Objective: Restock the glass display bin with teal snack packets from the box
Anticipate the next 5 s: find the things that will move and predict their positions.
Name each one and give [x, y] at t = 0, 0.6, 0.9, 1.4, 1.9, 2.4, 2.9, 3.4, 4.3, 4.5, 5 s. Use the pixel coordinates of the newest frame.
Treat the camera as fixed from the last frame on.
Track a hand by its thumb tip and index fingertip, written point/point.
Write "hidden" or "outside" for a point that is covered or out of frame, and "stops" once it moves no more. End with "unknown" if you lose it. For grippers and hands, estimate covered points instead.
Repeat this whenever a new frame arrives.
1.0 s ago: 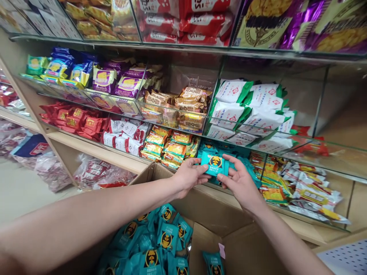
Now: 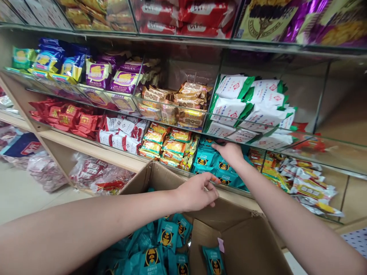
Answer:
teal snack packet: [182, 228] [182, 228] [182, 228] [182, 228] [188, 238] [228, 208] [229, 206] [223, 197] [211, 184] [207, 177] [209, 174]
left hand: [221, 195]/[221, 187] [216, 238]/[224, 234] [185, 237]/[183, 225] [193, 223]/[200, 216] [192, 221]/[203, 210] [221, 192]/[217, 190] [227, 203]/[224, 195] [219, 186]/[225, 189] [215, 178]/[214, 177] [211, 176]/[209, 174] [209, 170]/[209, 169]
right hand: [212, 145]/[215, 144] [215, 145]/[221, 142] [195, 202]/[200, 212] [181, 256]/[182, 232] [188, 240]/[187, 228] [230, 197]/[228, 200] [227, 203]/[226, 194] [234, 196]/[235, 190] [228, 198]/[236, 187] [217, 191]/[224, 185] [223, 184]/[235, 173]

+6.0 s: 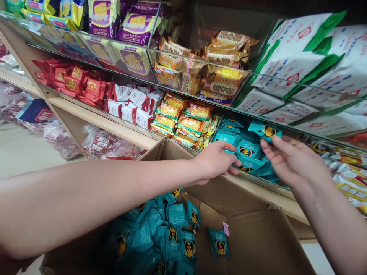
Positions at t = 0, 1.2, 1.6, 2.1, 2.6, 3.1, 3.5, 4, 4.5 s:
teal snack packet: [219, 243] [219, 243] [219, 243] [218, 255] [235, 198] [248, 191] [251, 195] [250, 175] [262, 127]
left hand: [237, 158]/[238, 152] [244, 190]/[246, 189] [207, 237]/[208, 228] [225, 234]/[224, 218] [239, 219]/[231, 202] [258, 180]/[252, 196] [255, 184]/[245, 200] [249, 166]/[247, 187] [261, 208]/[248, 218]
right hand: [271, 138]/[281, 138] [230, 112]/[231, 110] [231, 181]/[230, 183] [214, 263]/[206, 234] [237, 210]/[234, 196] [255, 205]/[248, 182] [258, 208]/[247, 187] [255, 197]/[251, 178] [269, 137]/[272, 134]

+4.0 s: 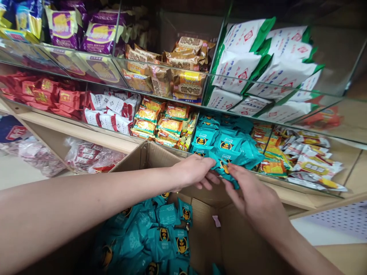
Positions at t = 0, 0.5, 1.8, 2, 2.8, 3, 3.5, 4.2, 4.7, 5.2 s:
teal snack packet: [224, 168] [233, 122] hidden hidden hidden hidden hidden hidden hidden hidden
teal snack packet: [216, 270] [216, 270] [216, 270] [215, 264] [210, 237] [215, 195] [219, 177] [220, 148] hidden hidden
left hand: [221, 160]/[223, 179] [231, 197]/[224, 207] [194, 233]/[197, 221] [196, 240]/[200, 225] [204, 218]/[211, 199] [223, 194]/[218, 192] [219, 158]/[219, 169] [217, 144]/[217, 152] [227, 219]/[219, 215] [215, 235]/[207, 225]
right hand: [229, 188]/[223, 170] [241, 131]/[245, 127] [213, 209]/[202, 202] unknown

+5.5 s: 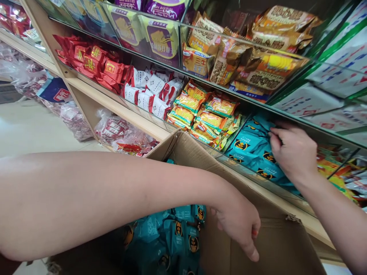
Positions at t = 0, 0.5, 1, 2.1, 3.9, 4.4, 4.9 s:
teal snack packet: hidden [287, 160] [280, 170] hidden hidden hidden hidden
teal snack packet: [200, 214] [200, 214] [200, 214] [200, 214] hidden [235, 191] [248, 177]
left hand: [249, 255]/[252, 248] [286, 155]/[267, 158] [256, 158]/[262, 160] [280, 241]/[269, 236] [238, 241]/[231, 220] [275, 213]/[263, 181] [279, 186]/[267, 157]
right hand: [271, 134]/[269, 129] [281, 163]/[281, 155] unknown

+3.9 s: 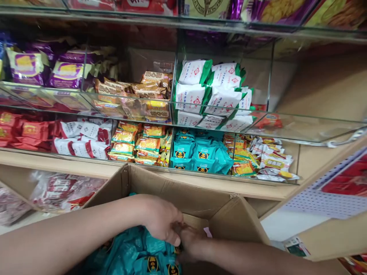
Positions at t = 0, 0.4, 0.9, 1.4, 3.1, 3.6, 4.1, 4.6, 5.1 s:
teal snack packet: hidden [185, 201] [192, 183] [203, 164] hidden hidden hidden hidden hidden
teal snack packet: hidden [171, 273] [171, 273] [171, 273] [171, 273] [171, 273] [171, 273] [171, 273] outside
left hand: [180, 247]/[184, 229] [192, 208]/[194, 184] [193, 186]/[190, 164] [190, 164]/[192, 168] [184, 253]/[192, 233] [181, 256]/[193, 234] [178, 254]/[186, 234] [182, 242]/[183, 223] [180, 231]/[184, 213]
right hand: [177, 270]/[170, 231] [182, 216]/[183, 191] [198, 195]/[205, 174] [211, 177]/[209, 166] unknown

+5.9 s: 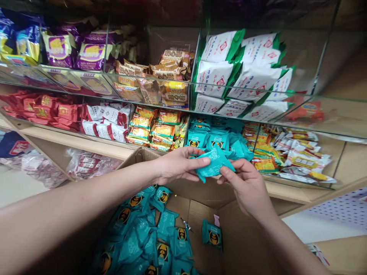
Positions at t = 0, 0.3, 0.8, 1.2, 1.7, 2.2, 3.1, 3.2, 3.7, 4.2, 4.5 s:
teal snack packet: [213, 164] [202, 169] [203, 181] [203, 177] [213, 169] [209, 171] hidden hidden hidden hidden hidden
left hand: [212, 159]/[208, 156] [207, 163]/[205, 147] [214, 175]/[206, 160] [208, 174]/[204, 155] [215, 162]/[208, 153] [208, 159]/[206, 151] [217, 204]/[213, 201] [216, 207]/[212, 204] [213, 214]/[213, 214] [208, 221]/[211, 220] [200, 228]/[211, 225]
right hand: [223, 170]/[227, 172] [212, 187]/[209, 184] [215, 172]/[214, 176] [214, 175]/[214, 167] [231, 165]/[232, 163] [227, 187]/[219, 178] [239, 132]/[240, 134] [237, 132]/[237, 134] [235, 129]/[236, 130] [231, 131]/[233, 132] [230, 128]/[234, 127]

